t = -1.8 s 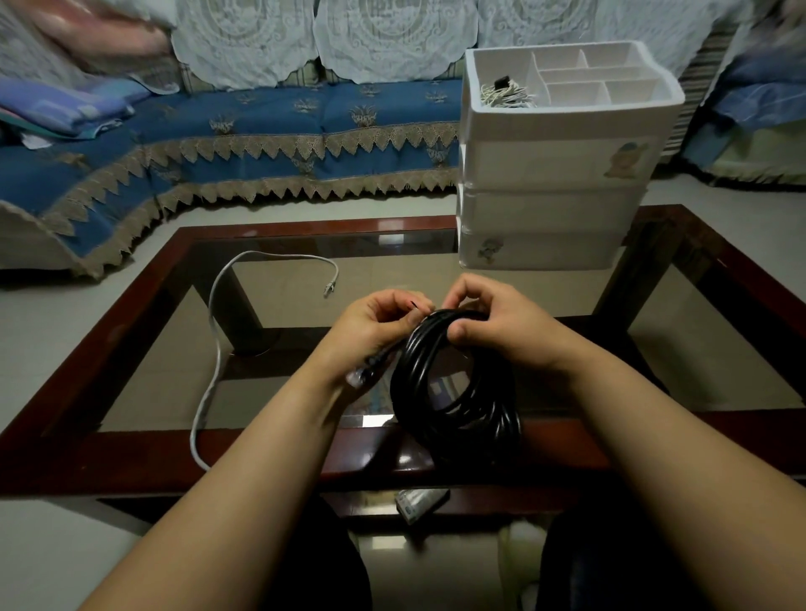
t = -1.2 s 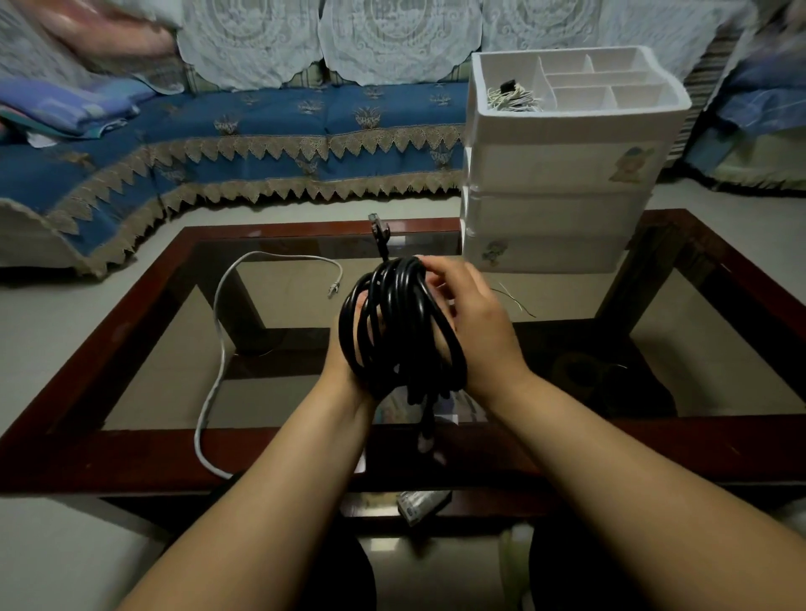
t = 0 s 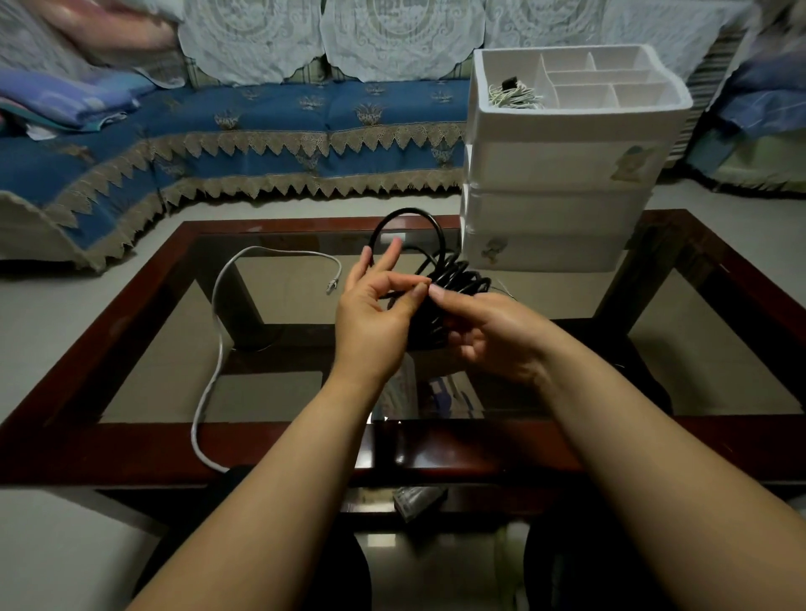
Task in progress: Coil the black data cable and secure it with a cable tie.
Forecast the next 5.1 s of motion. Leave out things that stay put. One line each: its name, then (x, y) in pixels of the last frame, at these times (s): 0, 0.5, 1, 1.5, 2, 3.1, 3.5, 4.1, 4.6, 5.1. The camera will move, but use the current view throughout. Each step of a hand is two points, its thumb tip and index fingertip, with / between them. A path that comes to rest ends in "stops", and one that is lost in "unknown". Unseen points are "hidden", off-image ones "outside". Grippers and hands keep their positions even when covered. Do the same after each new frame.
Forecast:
black data cable: (435, 283) (423, 296) (431, 291) (433, 289) (429, 280) (451, 367) (438, 360) (445, 368) (450, 375) (444, 380)
left hand: (424, 287)/(433, 285) (435, 287)/(448, 284) (419, 288)/(427, 274) (436, 279)/(437, 295) (427, 290)/(428, 278) (436, 349)/(454, 244) (424, 341)/(427, 289) (440, 352)/(441, 300) (453, 385)/(448, 358) (457, 310)/(435, 346)
right hand: (428, 296)/(421, 313) (433, 276)/(410, 297) (432, 288)/(430, 300) (407, 310)/(425, 315) (429, 293)/(439, 285) (430, 341)/(432, 328) (429, 357)/(426, 317) (442, 358)/(437, 343) (441, 368)/(429, 350) (438, 346)/(436, 354)

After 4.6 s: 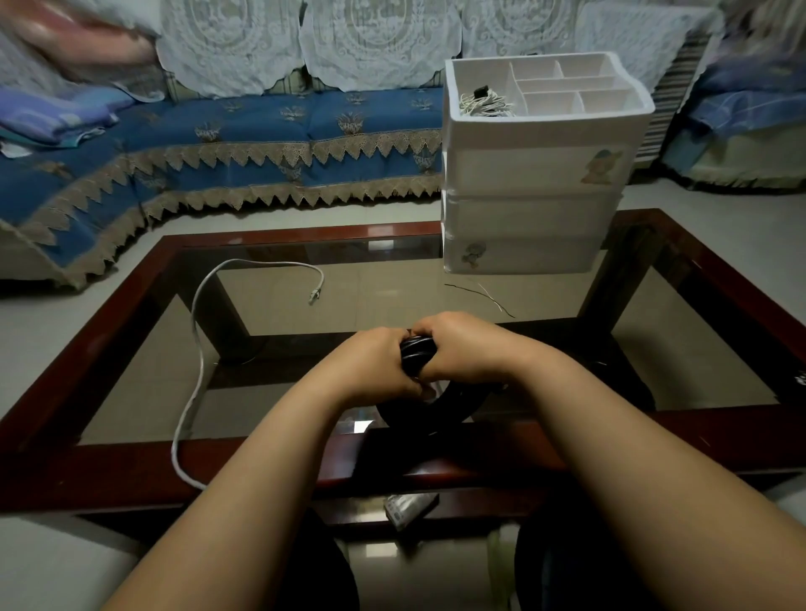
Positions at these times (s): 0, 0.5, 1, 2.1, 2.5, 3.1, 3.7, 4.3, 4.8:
black data cable: (428, 382) (422, 387) (424, 378) (406, 357) (405, 360) (417, 381) (415, 370) (410, 355) (403, 358)
black twist tie: (475, 291) (475, 291) (475, 291) (491, 271) (376, 297) (396, 298) (396, 290) (396, 299) (380, 320)
left hand: (431, 391)/(426, 364) (430, 317)/(412, 353) (411, 301)/(407, 330) (374, 291)/(382, 315) (375, 284)/(381, 321) (416, 303)/(406, 329) (416, 305)/(406, 324) (410, 314)/(409, 315) (394, 324)/(400, 333)
right hand: (418, 375)/(406, 357) (415, 354)/(413, 361) (405, 346)/(408, 320) (501, 296)/(501, 298) (399, 322)/(397, 328) (405, 339)/(402, 327) (408, 340)/(408, 326) (413, 326)/(416, 317) (393, 364)/(405, 329)

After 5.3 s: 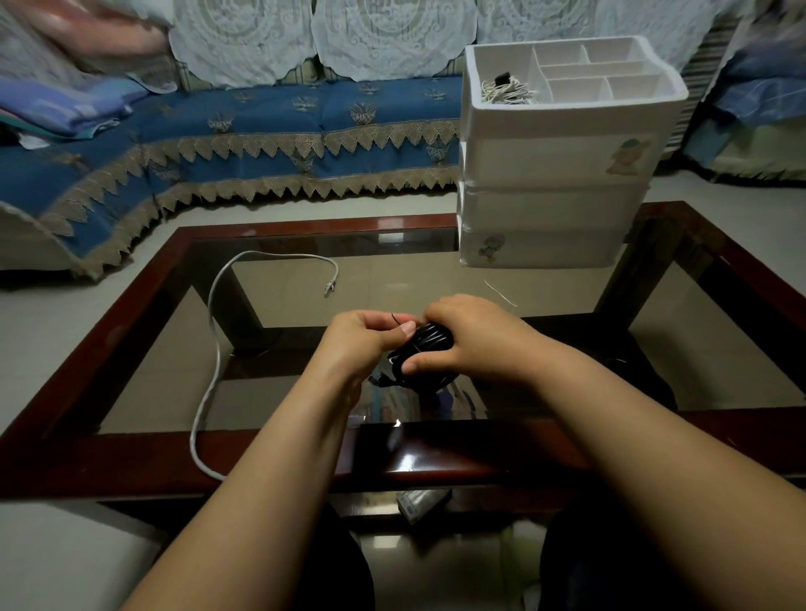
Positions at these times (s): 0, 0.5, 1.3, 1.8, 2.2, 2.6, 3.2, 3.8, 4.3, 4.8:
black data cable: (426, 355) (435, 362) (431, 362) (436, 374) (434, 377) (448, 364) (455, 375) stops
black twist tie: (397, 321) (414, 323) (414, 314) hidden hidden hidden hidden hidden (417, 321) hidden
left hand: (411, 329)/(418, 328) (422, 330)/(427, 314) (422, 320)/(416, 298) (424, 340)/(415, 348) (421, 347)/(416, 362) (420, 317)/(417, 336) (429, 334)/(431, 310) (428, 330)/(425, 341) (429, 328)/(419, 335) (437, 351)/(425, 352)
right hand: (397, 369)/(425, 338) (408, 362)/(417, 358) (400, 357)/(405, 343) (408, 381)/(424, 360) (411, 394)/(426, 369) (422, 372)/(440, 362) (414, 358)/(444, 363) (412, 361)/(443, 363) (411, 358)/(446, 360) (418, 380)/(454, 364)

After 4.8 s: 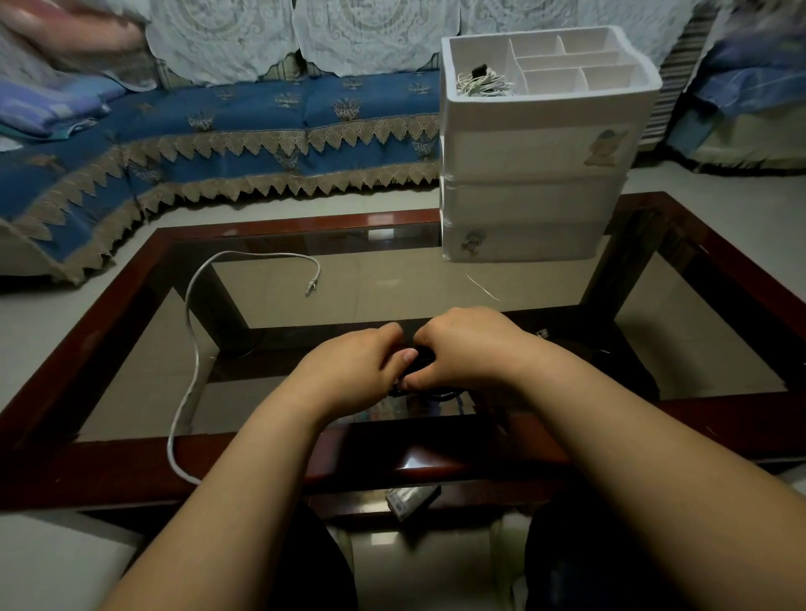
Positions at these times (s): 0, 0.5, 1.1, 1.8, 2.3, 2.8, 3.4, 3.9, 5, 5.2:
black data cable: (428, 370) (425, 368) (440, 380) (471, 428) (519, 453) (473, 446) (446, 396) (443, 398) (462, 423) (454, 390)
black twist tie: hidden hidden hidden hidden hidden (425, 333) hidden hidden (430, 335) (415, 348)
left hand: (415, 347)/(404, 349) (412, 335)/(409, 364) (413, 329)/(407, 356) (435, 365)/(420, 381) (450, 337)/(455, 348) (435, 328)/(410, 295) (421, 352)/(418, 368) (413, 376)/(406, 397) (391, 282)/(397, 327) (402, 299)/(395, 372)
right hand: (396, 378)/(432, 361) (400, 385)/(426, 356) (394, 363)/(409, 354) (415, 395)/(442, 412) (458, 347)/(428, 370) (439, 358)/(453, 404) (398, 388)/(433, 383) (397, 394)/(430, 384) (423, 372)/(453, 391) (398, 383)/(445, 381)

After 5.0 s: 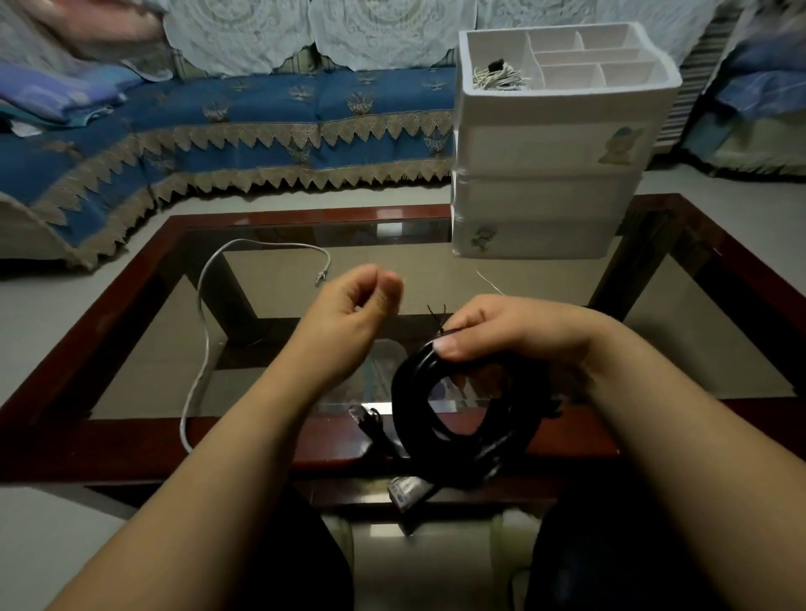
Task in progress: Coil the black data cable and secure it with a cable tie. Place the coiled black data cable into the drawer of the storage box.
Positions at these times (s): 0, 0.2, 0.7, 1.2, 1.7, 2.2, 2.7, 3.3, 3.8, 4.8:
black data cable: (469, 409) (460, 380) (469, 403) (483, 429) (520, 445) (460, 359) (449, 352) (462, 358) (464, 338) (437, 252)
black twist tie: (440, 322) (422, 337) hidden hidden hidden (434, 304) (430, 294) hidden hidden hidden
left hand: (404, 268)/(407, 315) (412, 287)/(403, 359) (429, 326)/(422, 354) (438, 357)/(432, 364) (460, 335)/(459, 324) (428, 353)/(427, 275) (408, 332)/(413, 291) (419, 321)/(430, 300) (440, 310)/(396, 267) (422, 253)/(425, 257)
right hand: (431, 358)/(460, 379) (406, 371)/(451, 371) (404, 375)/(441, 389) (422, 388)/(455, 404) (472, 341)/(462, 379) (412, 333)/(432, 346) (409, 320)/(430, 336) (420, 317)/(432, 310) (443, 265)/(445, 297) (547, 150)/(537, 187)

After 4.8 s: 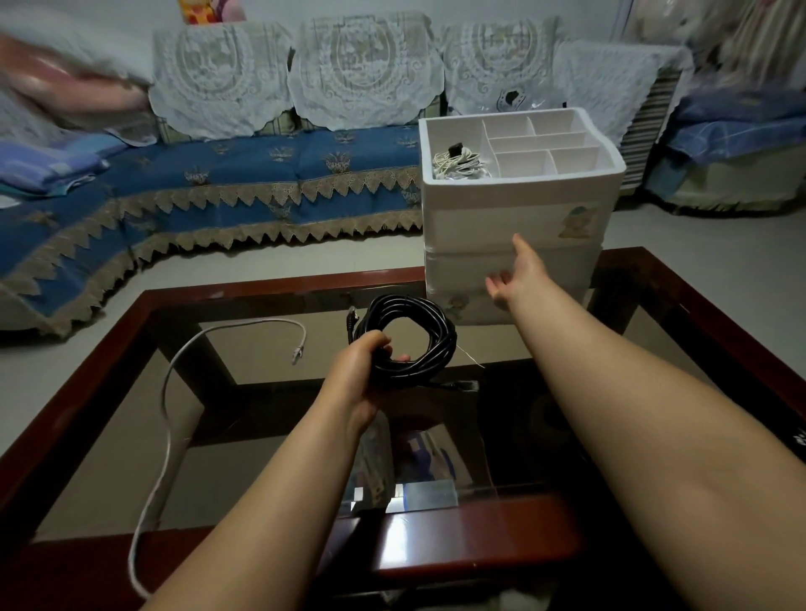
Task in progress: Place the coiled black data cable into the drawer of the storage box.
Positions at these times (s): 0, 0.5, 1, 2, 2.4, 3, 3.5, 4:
black data cable: (405, 340) (396, 338) (401, 333) (496, 266) (512, 265) (492, 277) (482, 282) (495, 279)
white plastic drawer: (510, 270) (512, 289) (514, 292) (516, 311) stops
left hand: (391, 339)/(395, 344) (385, 335)/(388, 340) (389, 330)/(393, 335) (433, 257)/(442, 271) (450, 304)/(450, 298) (453, 303)/(442, 295) (452, 302)/(440, 281) (459, 306)/(435, 261)
right hand: (509, 230)/(504, 259) (493, 258)/(499, 291) (501, 273)/(511, 271) (530, 237)/(515, 245) (501, 251)/(523, 250) (482, 289)/(502, 291) (475, 250)/(497, 260) (471, 302)/(484, 266)

